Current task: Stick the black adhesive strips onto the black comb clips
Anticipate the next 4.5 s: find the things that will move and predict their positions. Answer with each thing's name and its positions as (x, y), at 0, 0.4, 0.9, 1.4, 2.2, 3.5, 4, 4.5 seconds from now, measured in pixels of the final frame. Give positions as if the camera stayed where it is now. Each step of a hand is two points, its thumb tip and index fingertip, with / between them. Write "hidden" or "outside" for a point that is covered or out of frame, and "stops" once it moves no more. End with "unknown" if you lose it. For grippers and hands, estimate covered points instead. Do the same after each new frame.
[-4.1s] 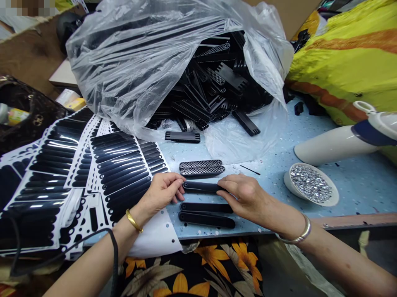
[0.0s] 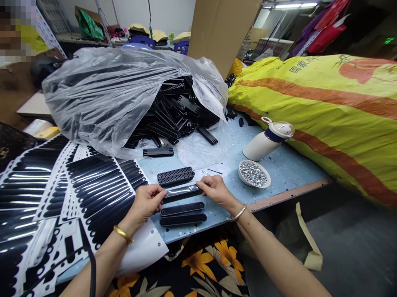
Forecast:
black comb clip with glossy strip: (182, 193) (182, 192) (176, 195) (175, 196) (172, 197) (186, 197) stops
white sheet of black adhesive strips: (109, 205) (109, 205) (109, 205) (109, 205) (109, 205) (109, 220) (108, 210) (118, 227)
left hand: (169, 192)/(166, 197) (168, 192)/(167, 197) (166, 191)/(166, 196) (163, 195)/(165, 195) (162, 197)/(163, 196) (68, 265)/(69, 266) (88, 274)/(93, 274) (94, 274)/(98, 270)
right hand: (195, 183)/(201, 192) (188, 183)/(192, 187) (176, 185)/(184, 194) (169, 188)/(175, 196) (162, 191)/(171, 197) (149, 264)/(148, 272) (126, 258)/(126, 264) (127, 271)/(132, 277)

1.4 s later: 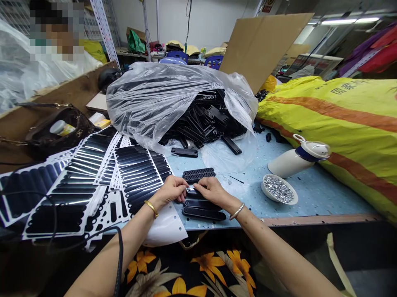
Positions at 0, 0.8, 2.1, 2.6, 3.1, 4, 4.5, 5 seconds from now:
black comb clip with glossy strip: (197, 193) (194, 193) (209, 196) stops
white sheet of black adhesive strips: (143, 190) (143, 190) (146, 197) (142, 190) (150, 205) (150, 196) (139, 203) (137, 193)
left hand: (187, 189)/(190, 190) (187, 191)/(188, 190) (115, 222)/(115, 224) (128, 233)/(128, 236) (136, 233)/(135, 232) (147, 228)/(141, 241) (112, 215)/(111, 216) (160, 182)/(155, 178)
right hand: (194, 184)/(197, 193) (186, 186)/(194, 193) (175, 239)/(173, 246) (154, 232)/(153, 237) (159, 239)/(160, 246) (141, 232)/(152, 233) (207, 220)/(206, 233) (245, 181)/(239, 178)

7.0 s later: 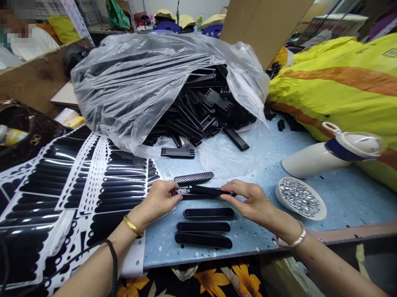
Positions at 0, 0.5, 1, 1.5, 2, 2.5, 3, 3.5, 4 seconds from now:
right hand: (221, 192)/(219, 192) (214, 191)/(209, 189) (212, 191)/(208, 192) (210, 192)/(209, 195) (213, 192)/(211, 197) (217, 190)/(212, 188) (213, 191)/(208, 191) (212, 191)/(209, 192) (212, 191)/(210, 195)

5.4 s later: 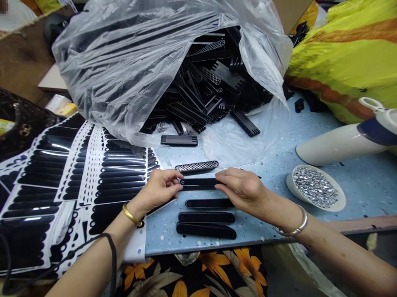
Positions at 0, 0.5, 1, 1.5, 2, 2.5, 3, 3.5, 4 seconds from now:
left hand: (182, 187)/(185, 182) (185, 182)/(185, 182) (189, 180)/(183, 186) (189, 187)/(184, 189) (189, 186)/(183, 189) (186, 193)/(185, 189) stops

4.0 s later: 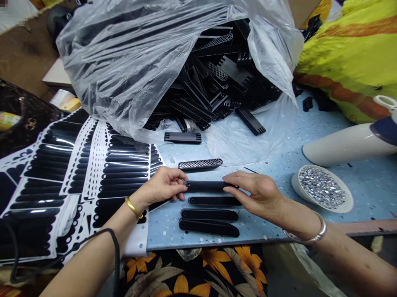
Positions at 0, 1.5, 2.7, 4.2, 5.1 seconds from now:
left hand: (189, 190)/(189, 185) (191, 185)/(188, 185) (192, 181)/(190, 189) (194, 184)/(190, 188) (194, 186)/(190, 189)
right hand: (226, 186)/(222, 186) (224, 186)/(221, 190) (224, 189)/(218, 188) (233, 188)/(226, 183) (213, 183)/(227, 182)

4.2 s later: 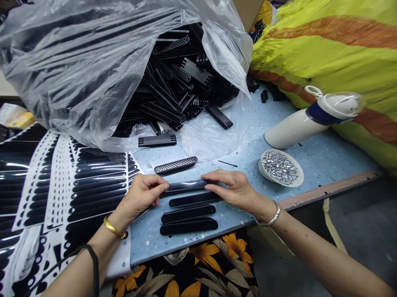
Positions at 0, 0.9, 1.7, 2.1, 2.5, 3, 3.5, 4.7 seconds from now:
left hand: (171, 185)/(168, 190) (171, 187)/(168, 191) (170, 188)/(165, 193) (170, 189)/(165, 193) (171, 193)/(164, 194) (168, 199)/(164, 196) (163, 206)/(170, 193) (166, 198)/(170, 195)
right hand: (207, 183)/(201, 178) (191, 181)/(204, 177) (200, 171)/(209, 183) (202, 178)/(207, 182) (205, 171)/(209, 181) (203, 175)/(206, 181) (194, 175)/(197, 175) (201, 174)/(211, 187)

